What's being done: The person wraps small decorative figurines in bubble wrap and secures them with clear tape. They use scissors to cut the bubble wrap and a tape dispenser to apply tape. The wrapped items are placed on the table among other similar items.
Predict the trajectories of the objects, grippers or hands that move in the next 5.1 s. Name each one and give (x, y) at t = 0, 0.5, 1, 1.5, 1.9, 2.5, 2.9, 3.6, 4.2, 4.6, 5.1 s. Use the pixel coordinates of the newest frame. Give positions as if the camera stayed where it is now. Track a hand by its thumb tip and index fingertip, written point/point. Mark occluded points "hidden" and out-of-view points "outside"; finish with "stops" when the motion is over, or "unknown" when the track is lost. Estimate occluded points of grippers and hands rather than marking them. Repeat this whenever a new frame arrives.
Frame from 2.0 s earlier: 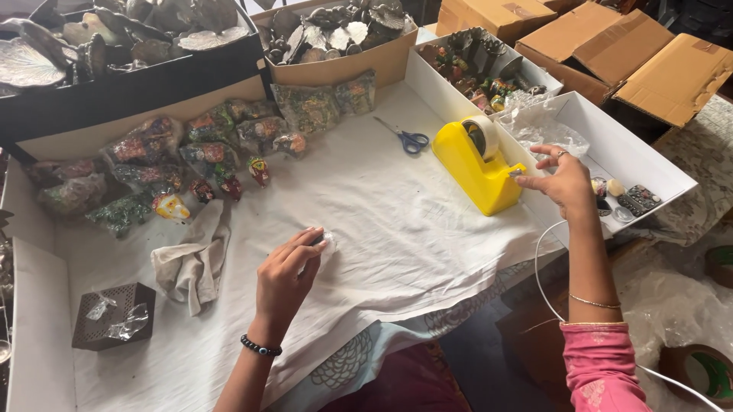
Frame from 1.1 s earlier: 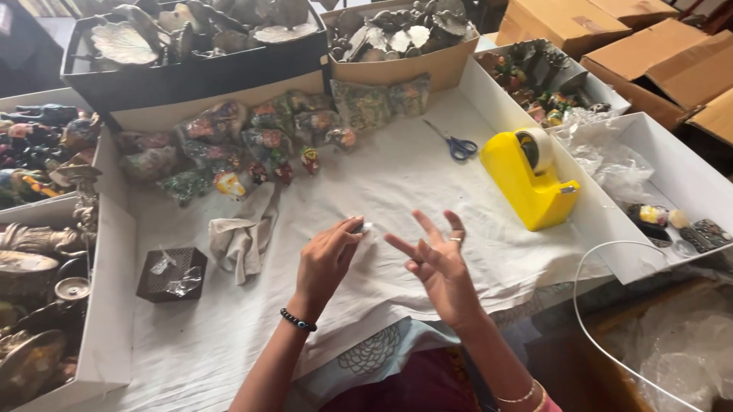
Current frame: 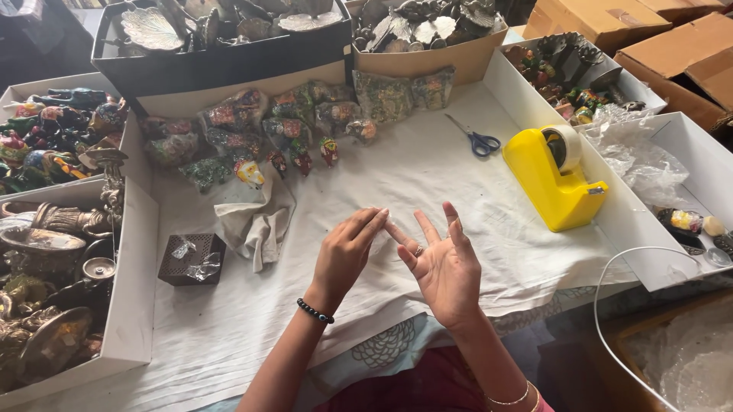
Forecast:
bubble-wrapped cow figurine: (383, 229) (384, 232) (389, 231) (391, 230) (389, 228) (376, 224) (378, 211) (380, 212) (377, 216) stops
left hand: (372, 233)/(384, 210) (372, 232)/(385, 211) (376, 234)/(389, 215) (382, 242)/(390, 217) (375, 239)/(390, 216) (367, 237)/(387, 215) (374, 226)/(345, 196) (365, 220)/(365, 208) (366, 217)/(363, 208) (358, 216)/(361, 208) (354, 221)/(360, 198)
right hand: (459, 220)/(443, 196) (452, 238)/(439, 210) (396, 236)/(403, 218) (397, 234)/(399, 228) (395, 235)/(397, 228) (421, 221)/(407, 208) (395, 208)/(384, 198) (394, 208)/(384, 198) (393, 214)/(385, 201) stops

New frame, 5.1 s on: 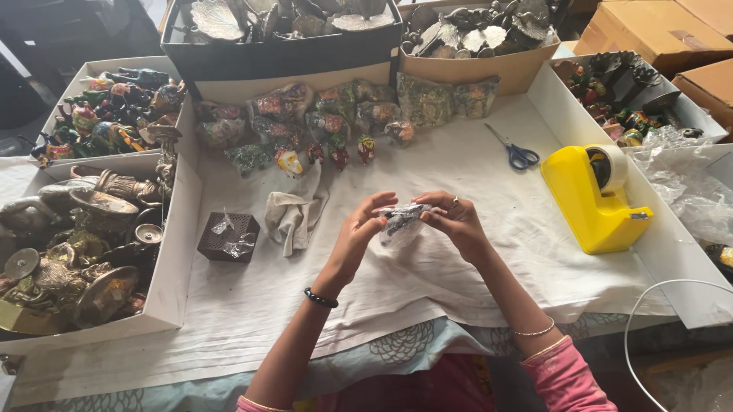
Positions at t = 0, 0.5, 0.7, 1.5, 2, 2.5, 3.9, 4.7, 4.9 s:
left hand: (385, 219)/(392, 196) (392, 216)/(396, 205) (394, 220)/(394, 214) (399, 227)/(400, 217) (395, 227)/(399, 214) (393, 226)/(400, 214) (395, 220)/(389, 211) stops
right hand: (423, 216)/(418, 203) (423, 215)/(418, 203) (425, 213)/(420, 201) (427, 209)/(422, 198) (427, 211)/(422, 200) (424, 213)/(420, 201) (622, 204)/(633, 202) (636, 219)/(664, 216) (632, 220)/(661, 214)

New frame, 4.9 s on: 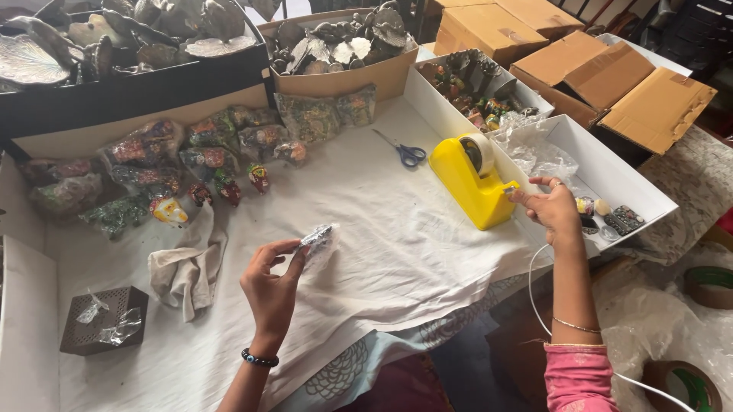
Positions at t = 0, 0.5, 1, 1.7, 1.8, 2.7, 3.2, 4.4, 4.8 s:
bubble-wrapped cow figurine: (316, 243) (315, 242) (311, 239) (318, 233) (319, 232) (296, 223) (296, 226) (295, 232) (276, 235)
left hand: (304, 250)/(297, 241) (303, 244)/(294, 238) (307, 248)/(281, 226) (307, 251)/(303, 239) (309, 251)/(306, 239) (275, 232)/(271, 228) (272, 235)/(267, 232) (261, 247)/(269, 237) (293, 243)/(271, 215)
right hand: (512, 192)/(531, 182) (509, 210)/(526, 194) (364, 238)/(351, 220) (385, 224)/(353, 224) (388, 220)/(348, 225) (297, 246)/(309, 196) (298, 247)/(303, 208) (322, 208)/(309, 204) (332, 204)/(302, 205)

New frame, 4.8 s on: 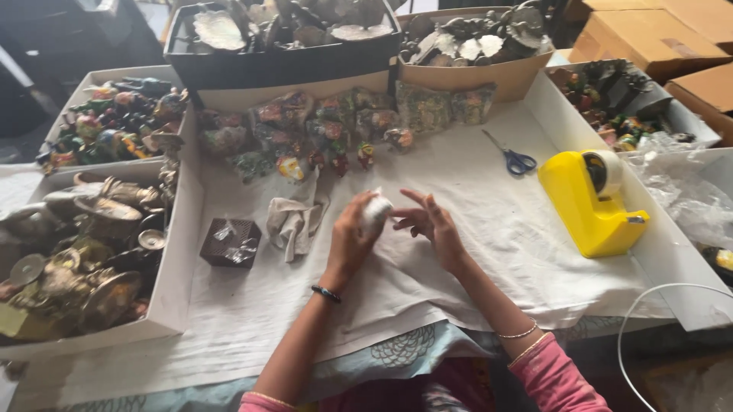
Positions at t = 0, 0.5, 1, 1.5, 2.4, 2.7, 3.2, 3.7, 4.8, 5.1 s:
bubble-wrapped cow figurine: (374, 213) (360, 201) (358, 218) (362, 221) (371, 225) (364, 230) hidden hidden hidden (372, 226)
off-white cloth rag: (295, 221) (295, 221) (294, 201) (357, 211) (370, 198) (362, 211) (359, 214) (356, 219) (356, 224) (370, 206)
left hand: (388, 224)/(374, 193) (328, 216)/(351, 199) (331, 201)/(359, 189) (331, 194)/(372, 191) (343, 204)/(376, 200) (343, 205)/(376, 199) (335, 209)/(367, 201) (333, 206)/(370, 200) (338, 212)/(367, 200) (343, 208)/(373, 199)
right hand: (434, 196)/(403, 191) (298, 270)/(297, 256) (340, 196)/(335, 175) (358, 238)/(353, 197) (384, 205)/(378, 179) (364, 229)/(350, 204) (370, 230)/(353, 203) (367, 232)/(348, 208) (365, 238)/(342, 220) (383, 210)/(374, 182)

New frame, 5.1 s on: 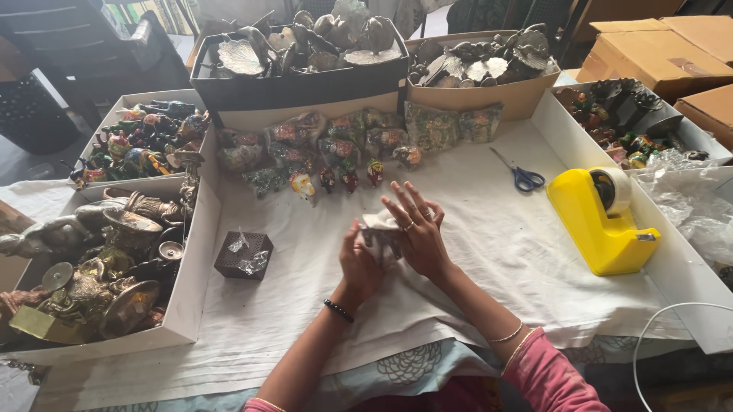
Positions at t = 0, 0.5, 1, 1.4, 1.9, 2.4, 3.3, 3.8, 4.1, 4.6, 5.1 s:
bubble-wrapped cow figurine: (383, 243) (374, 239) (365, 235) (358, 232) (369, 238) (398, 242) (472, 159) (469, 138) (471, 138) (478, 136) (478, 136)
off-white cloth rag: (380, 223) (381, 238) (370, 235) (368, 228) (387, 215) (414, 187) (400, 211) (391, 224) (393, 225) (390, 228) (387, 233)
small wrapped orange figurine: (407, 154) (407, 154) (407, 154) (407, 154) (407, 154) (407, 154) (407, 154) (407, 154) (407, 154) (407, 154) (410, 189)
left hand: (353, 225)/(383, 216) (357, 227)/(380, 216) (355, 227)/(379, 217) (337, 219)/(374, 210) (342, 219)/(378, 213) (405, 243)/(404, 226) (473, 157)/(473, 146) (459, 137)/(450, 122) (456, 137)/(451, 119) (472, 166)/(473, 160) (467, 183)/(459, 172)
right hand: (393, 227)/(384, 199) (391, 232)/(379, 206) (377, 246)/(361, 218) (374, 247)/(366, 213) (400, 221)/(393, 191) (431, 193)/(423, 179) (404, 231)/(409, 215) (404, 228)/(396, 216) (402, 230)/(396, 215) (397, 236)/(394, 216) (393, 243)/(388, 223)

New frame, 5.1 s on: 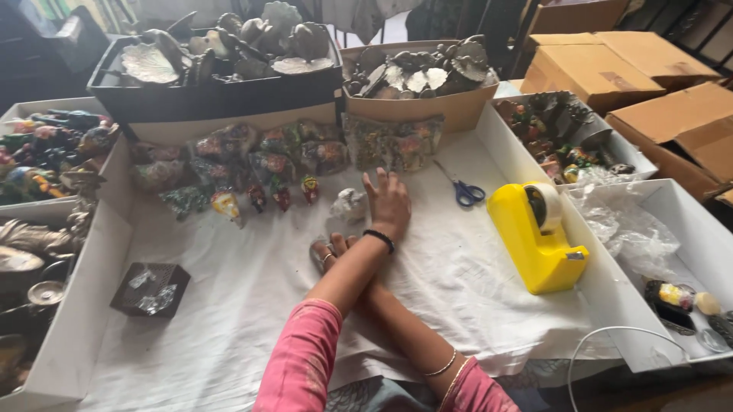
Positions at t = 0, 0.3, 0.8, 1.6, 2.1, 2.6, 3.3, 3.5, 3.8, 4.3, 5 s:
off-white cloth rag: (322, 254) (330, 254) (324, 258) (322, 264) hidden hidden (419, 218) (419, 224) stops
small wrapped orange figurine: (349, 205) (346, 202) (368, 207) (405, 217) (361, 165) (346, 169) (354, 169) stops
clear bubble wrap sheet: (624, 229) (624, 229) (624, 229) (624, 229) (624, 229) (624, 229) (624, 229) (624, 229) (624, 229) (655, 211) (677, 204)
left hand: (407, 197)/(399, 186) (385, 207)/(375, 182) (402, 204)/(407, 178) (412, 231)/(394, 188) (354, 173)/(362, 160) (342, 181)/(341, 156) (342, 267)/(343, 250) (346, 269)/(347, 252) (347, 268)/(347, 253) (370, 258)/(373, 246) (615, 205)/(631, 187)
right hand: (327, 265)/(320, 244) (326, 269)/(320, 244) (327, 269)/(313, 247) (327, 275)/(317, 252) (331, 270)/(331, 255) (336, 267)/(335, 262) (374, 229)/(379, 207) (458, 205)/(460, 190) (653, 218)/(659, 193) (675, 209)/(688, 206) (709, 214)/(722, 208)

